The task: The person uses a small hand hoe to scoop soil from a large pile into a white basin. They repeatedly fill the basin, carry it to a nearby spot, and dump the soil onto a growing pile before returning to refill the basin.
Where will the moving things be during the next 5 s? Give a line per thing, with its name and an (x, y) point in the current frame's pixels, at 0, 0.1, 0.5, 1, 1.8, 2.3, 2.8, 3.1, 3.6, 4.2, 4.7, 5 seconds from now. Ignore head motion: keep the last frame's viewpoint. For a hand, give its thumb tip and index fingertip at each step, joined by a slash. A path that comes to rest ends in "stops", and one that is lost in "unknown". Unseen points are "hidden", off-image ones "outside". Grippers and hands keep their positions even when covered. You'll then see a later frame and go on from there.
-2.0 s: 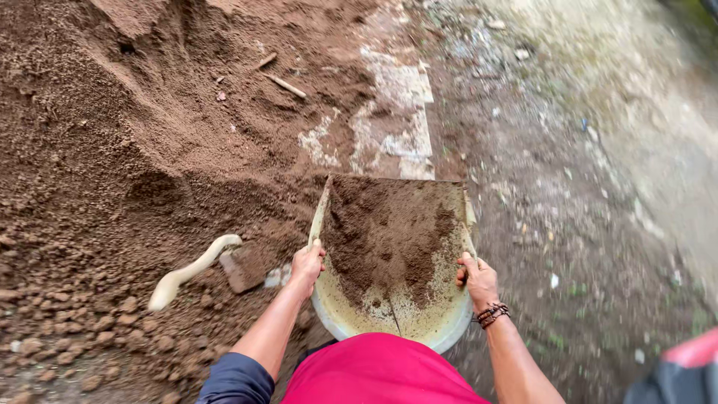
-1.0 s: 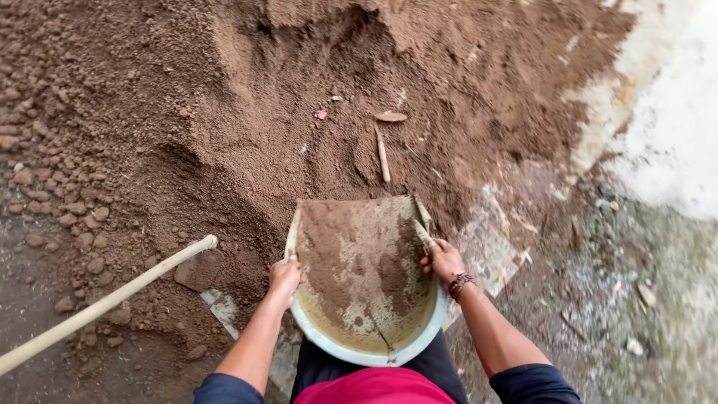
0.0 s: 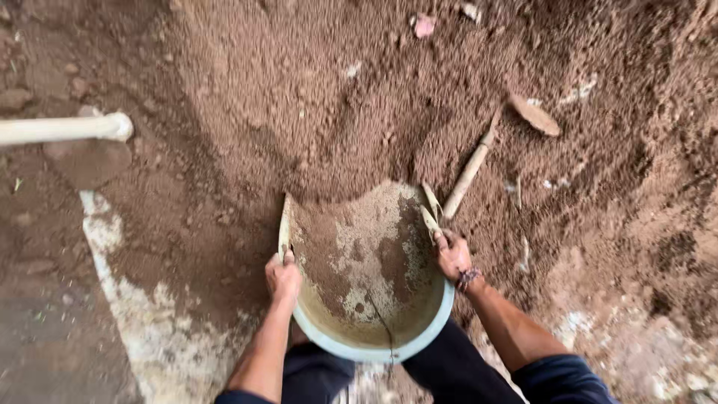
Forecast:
white plastic basin: (365, 273) (355, 256) (347, 213) (355, 176) stops
small wooden-handled hand hoe: (480, 155) (480, 155) (480, 155) (480, 155) (480, 155) (499, 146) (485, 34) outside outside (394, 20) outside outside
small pink scrap: (423, 26) (423, 26) (423, 26) (486, 13) hidden hidden hidden hidden hidden hidden hidden hidden
left hand: (285, 252)/(284, 256) (282, 232)/(279, 235) (272, 180)/(274, 185) (287, 184)/(272, 176) (342, 149)/(328, 139) (343, 149)/(327, 136) (344, 154)/(333, 142) (340, 146)/(326, 135) (337, 141)/(327, 130) (322, 125)/(305, 109) (334, 122)/(316, 102) (329, 133)/(325, 121)
right hand: (437, 231)/(438, 228) (427, 218)/(429, 217) (448, 66)/(450, 70) (493, 25)/(502, 28) (536, 205)/(549, 201) (493, 172)/(506, 178) outside (484, 6)/(486, 24) outside/(513, 7) (403, 67)/(408, 66) outside outside

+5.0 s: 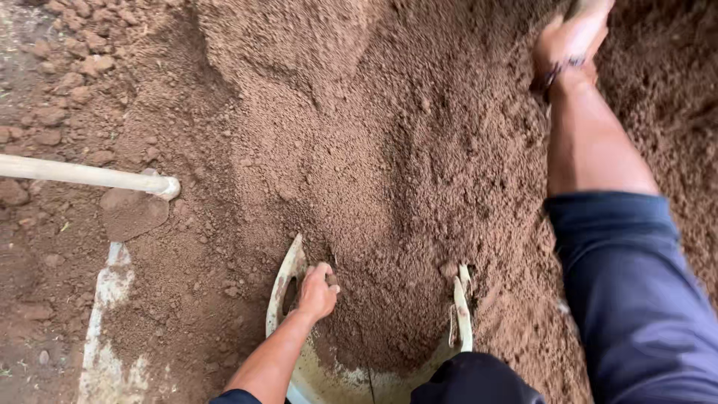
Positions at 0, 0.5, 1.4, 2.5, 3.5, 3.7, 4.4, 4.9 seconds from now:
small wooden-handled hand hoe: (586, 7) (455, 203) outside (463, 335) (453, 289) (469, 320) (602, 193) (458, 288)
left hand: (335, 291)/(330, 277) (329, 284)/(326, 285) (341, 280)/(330, 277) (352, 257)/(332, 251) (336, 246)/(314, 241) (351, 251)/(324, 241) (360, 250)/(331, 234) (351, 255)/(320, 240)
right hand: (561, 19)/(586, 1) (451, 220)/(452, 218) (678, 48)/(680, 49) (474, 351)/(470, 340) (462, 310)/(457, 298) (487, 339)/(480, 326) (562, 203)/(564, 206) (457, 310)/(456, 309)

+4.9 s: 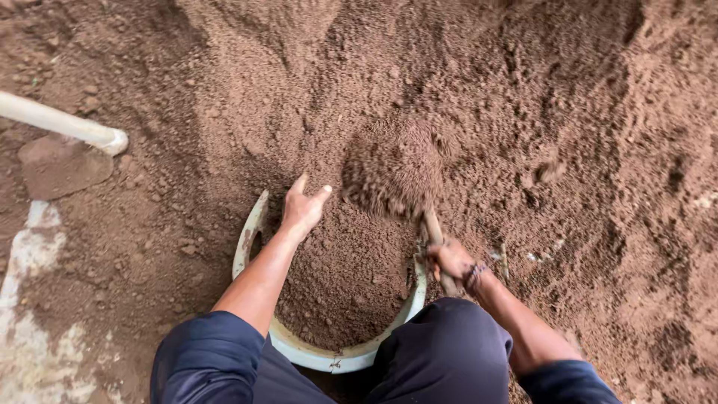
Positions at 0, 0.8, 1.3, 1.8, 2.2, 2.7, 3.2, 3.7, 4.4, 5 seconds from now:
white plastic basin: (331, 286) (331, 286) (331, 286) (331, 286) (331, 286) (331, 286) (369, 257) (367, 275) (345, 310) (300, 369)
small wooden-handled hand hoe: (432, 227) (420, 48) (397, 208) (496, 106) (475, 136) (433, 233) (515, 175) (475, 191) stops
left hand: (329, 188)/(302, 175) (314, 191)/(287, 178) (301, 177)/(283, 177) (315, 197)/(302, 193) (319, 198)/(298, 193) (325, 187)/(326, 195) (292, 197)/(276, 200) (302, 235)/(297, 240) (296, 286)/(294, 299) (259, 356)/(271, 363)
right hand: (431, 253)/(430, 252) (411, 92)/(415, 97) (415, 237)/(412, 228) (484, 159)/(486, 155) (466, 167)/(463, 171) (450, 265)/(445, 247) (512, 212)/(527, 213) (449, 242)/(448, 246) (424, 272)/(427, 272) (401, 255)/(402, 251)

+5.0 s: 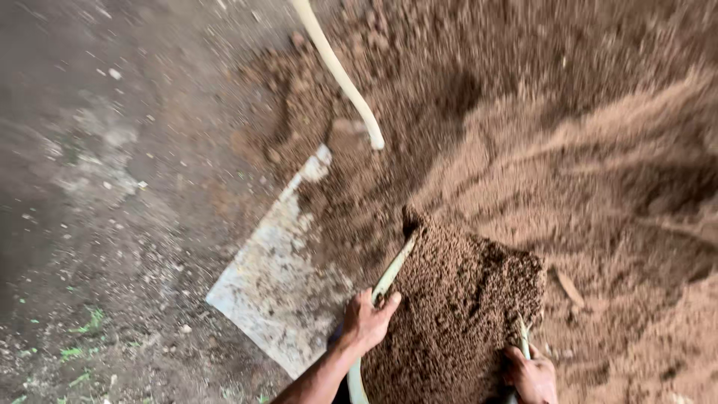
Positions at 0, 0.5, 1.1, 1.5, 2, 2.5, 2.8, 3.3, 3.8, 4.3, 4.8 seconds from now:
white plastic basin: (440, 333) (353, 285) (311, 211) (287, 145) (279, 64) outside outside outside outside outside outside
left hand: (395, 296)/(378, 307) (302, 263)/(298, 280) (263, 201)/(258, 215) (239, 147)/(237, 164) (231, 65)/(220, 87) outside/(243, 9) outside outside outside outside outside
right hand: (509, 347)/(510, 346) (425, 250)/(426, 251) (379, 193)/(378, 200) (353, 136)/(358, 148) (341, 77)/(347, 86) (355, 15)/(358, 30) outside outside outside outside outside

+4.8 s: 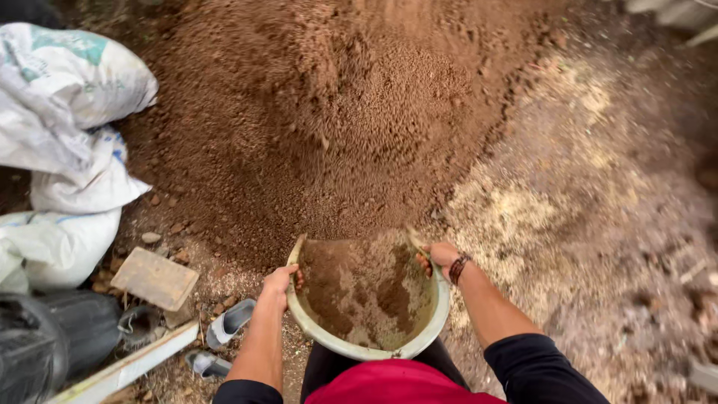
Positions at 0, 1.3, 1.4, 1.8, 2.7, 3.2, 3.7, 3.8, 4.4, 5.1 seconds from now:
white plastic basin: (367, 295) outside outside outside outside outside outside outside outside outside
left hand: (296, 268)/(300, 270) outside outside outside outside outside outside outside outside outside
right hand: (429, 247)/(419, 254) outside outside outside outside outside outside outside outside outside

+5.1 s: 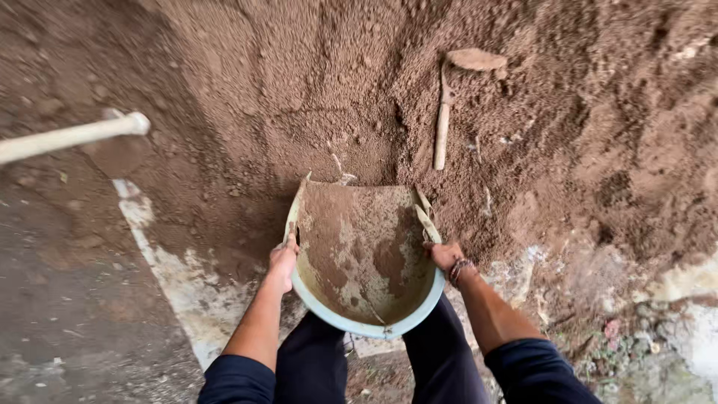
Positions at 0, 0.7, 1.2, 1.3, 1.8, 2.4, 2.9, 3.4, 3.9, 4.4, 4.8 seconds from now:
white plastic basin: (363, 258) (326, 202) (316, 149) (322, 143) (315, 120) stops
small wooden-handled hand hoe: (444, 109) (444, 109) (444, 109) (444, 109) (445, 50) outside (403, 39) (408, 100) outside (374, 130) (498, 26)
left hand: (293, 238)/(298, 256) (256, 193)/(261, 202) (255, 123)/(260, 136) (262, 125)/(259, 132) (310, 136)/(300, 105) (311, 128)/(309, 106) (304, 121)/(300, 95) (292, 107)/(277, 95) (289, 31)/(259, 21) (290, 102)/(281, 104) (285, 108)/(277, 101)
right hand: (428, 247)/(425, 252) (397, 213)/(400, 214) (389, 157)/(394, 167) (404, 145)/(411, 166) (438, 108)/(440, 106) outside (391, 65)/(392, 69) (414, 140)/(411, 138) (418, 30)/(412, 34) (386, 155)/(382, 152) (463, 71)/(465, 76)

